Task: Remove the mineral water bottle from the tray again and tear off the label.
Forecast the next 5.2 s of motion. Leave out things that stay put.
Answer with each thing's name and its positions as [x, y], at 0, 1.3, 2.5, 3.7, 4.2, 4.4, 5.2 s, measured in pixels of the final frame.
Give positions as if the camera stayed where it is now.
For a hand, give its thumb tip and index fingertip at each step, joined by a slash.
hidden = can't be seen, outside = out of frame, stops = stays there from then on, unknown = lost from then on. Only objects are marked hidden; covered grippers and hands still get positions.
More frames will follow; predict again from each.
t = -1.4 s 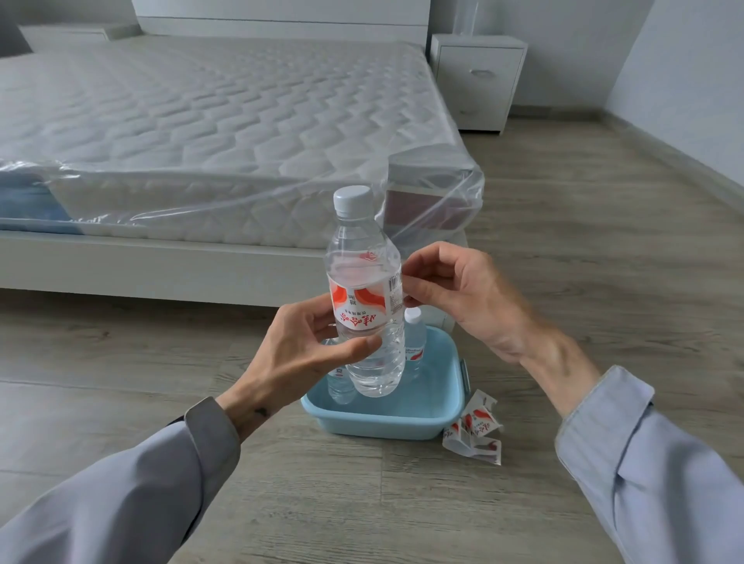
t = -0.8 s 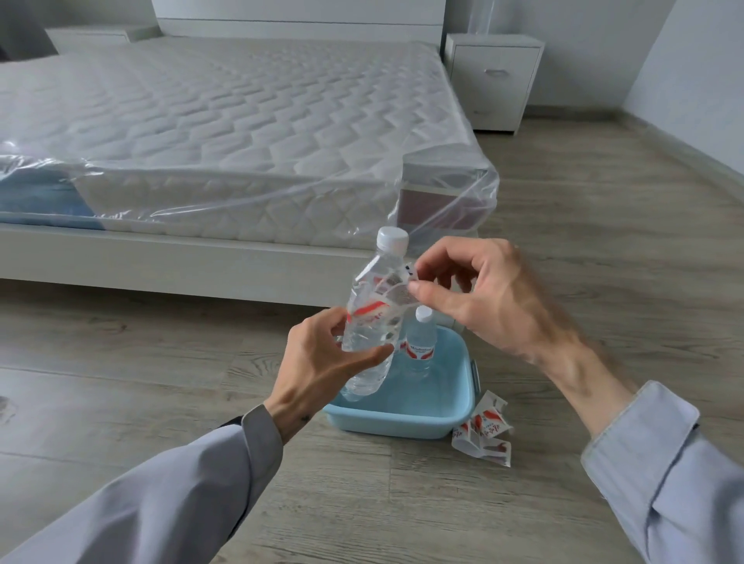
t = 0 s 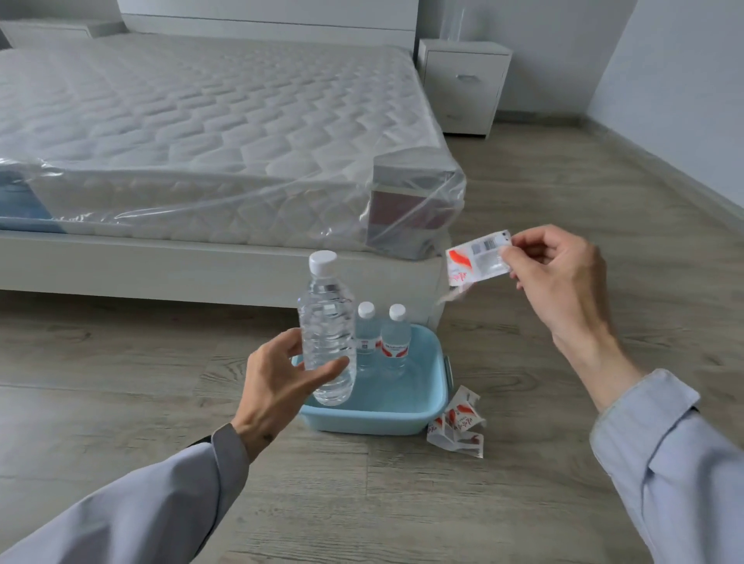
clear water bottle with white cap: [328, 330] [304, 438] [277, 486] stops
clear water bottle with white cap: [324, 363] [324, 363] [316, 326] [342, 317] [337, 333] [360, 351] [362, 356]
red and white bottle label: [478, 259] [453, 483] stops
red and white bottle label: hidden [325, 362] [318, 329] [342, 323] [326, 317] [322, 296] [491, 374]
left hand: [345, 364]/[325, 337] [318, 468]/[301, 440] [310, 395]/[279, 361] [353, 366]/[336, 327] [353, 369]/[325, 339] [369, 392]/[345, 357] [375, 396]/[349, 365]
right hand: [506, 247]/[503, 250] [378, 358]/[373, 349] [310, 287]/[328, 276] [363, 292]/[360, 280] [342, 299]/[344, 289] [332, 258]/[335, 256] [490, 359]/[486, 352]

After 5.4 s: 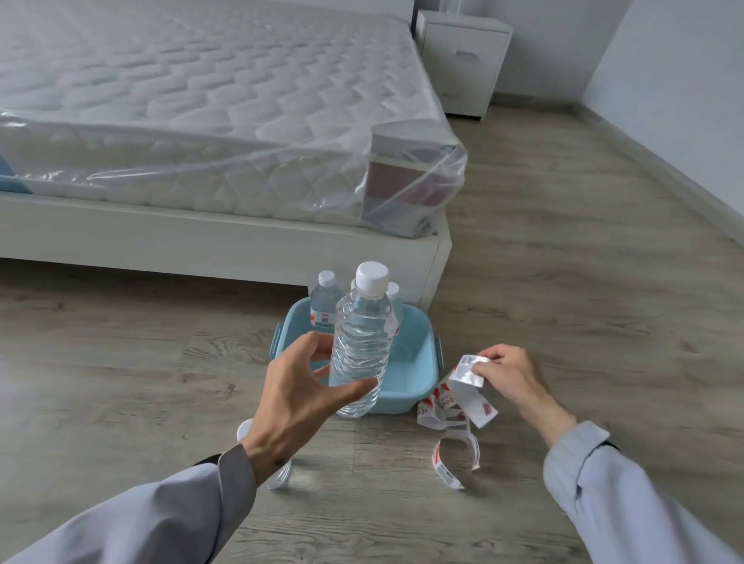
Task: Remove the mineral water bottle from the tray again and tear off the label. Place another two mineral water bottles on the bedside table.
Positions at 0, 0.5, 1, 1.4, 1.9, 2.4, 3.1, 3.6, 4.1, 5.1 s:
clear water bottle with white cap: [269, 463] [269, 463] [269, 463] [269, 463] [257, 453] [261, 271] hidden hidden hidden outside
clear water bottle with white cap: [363, 341] [359, 348] [352, 371] [338, 411] [335, 414] [363, 279] hidden hidden hidden outside
red and white bottle label: [470, 390] [458, 453] [458, 453] [458, 453] [458, 453] [458, 453] hidden hidden hidden hidden
left hand: [373, 382]/[347, 349] [367, 386]/[343, 354] [327, 399]/[309, 344] [259, 481]/[253, 422] [270, 475]/[261, 427] [274, 313]/[257, 278] unknown
right hand: [475, 372]/[473, 366] [393, 370]/[385, 329] [342, 400]/[347, 347] [328, 439]/[340, 393] [322, 441]/[337, 398] [343, 305]/[364, 268] unknown

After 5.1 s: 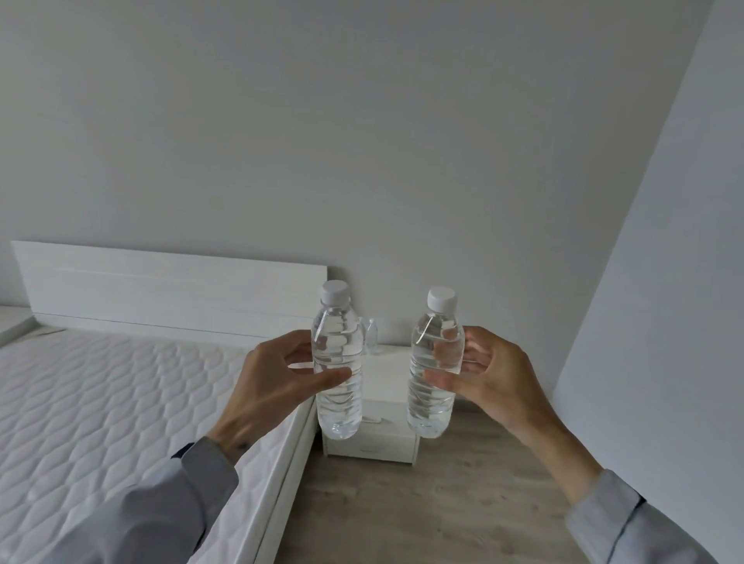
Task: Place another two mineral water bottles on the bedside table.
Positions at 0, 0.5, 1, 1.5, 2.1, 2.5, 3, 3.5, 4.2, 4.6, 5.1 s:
clear water bottle with white cap: [338, 362] [332, 259] [342, 262] [354, 310] [358, 336] stops
clear water bottle with white cap: [435, 364] [375, 258] [370, 263] [372, 311] [371, 336] stops
left hand: [346, 373]/[336, 345] [334, 267]/[331, 254] [344, 268]/[341, 258] [355, 319]/[354, 306] [360, 344]/[358, 333] stops
right hand: [424, 379]/[437, 341] [369, 265]/[380, 249] [366, 270]/[374, 258] [367, 319]/[374, 308] [367, 344]/[374, 333] stops

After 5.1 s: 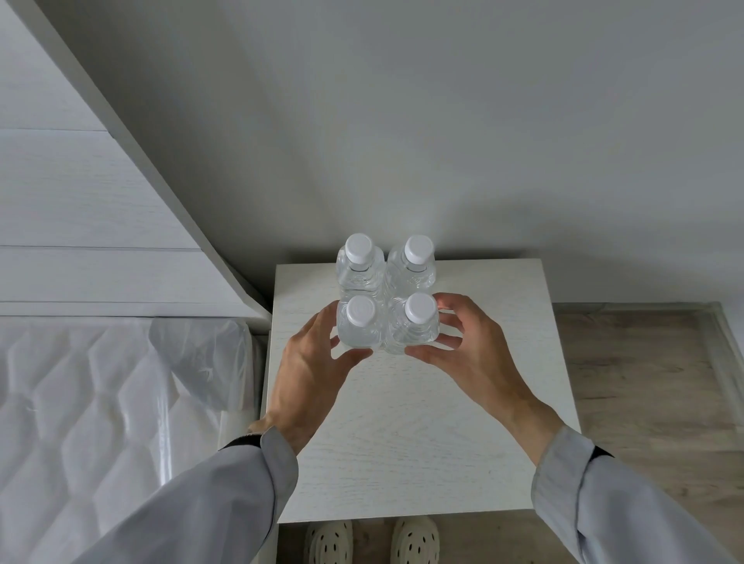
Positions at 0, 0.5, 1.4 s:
left hand: [374, 349]/[356, 301] [373, 353]/[356, 302] [369, 349]/[336, 294]

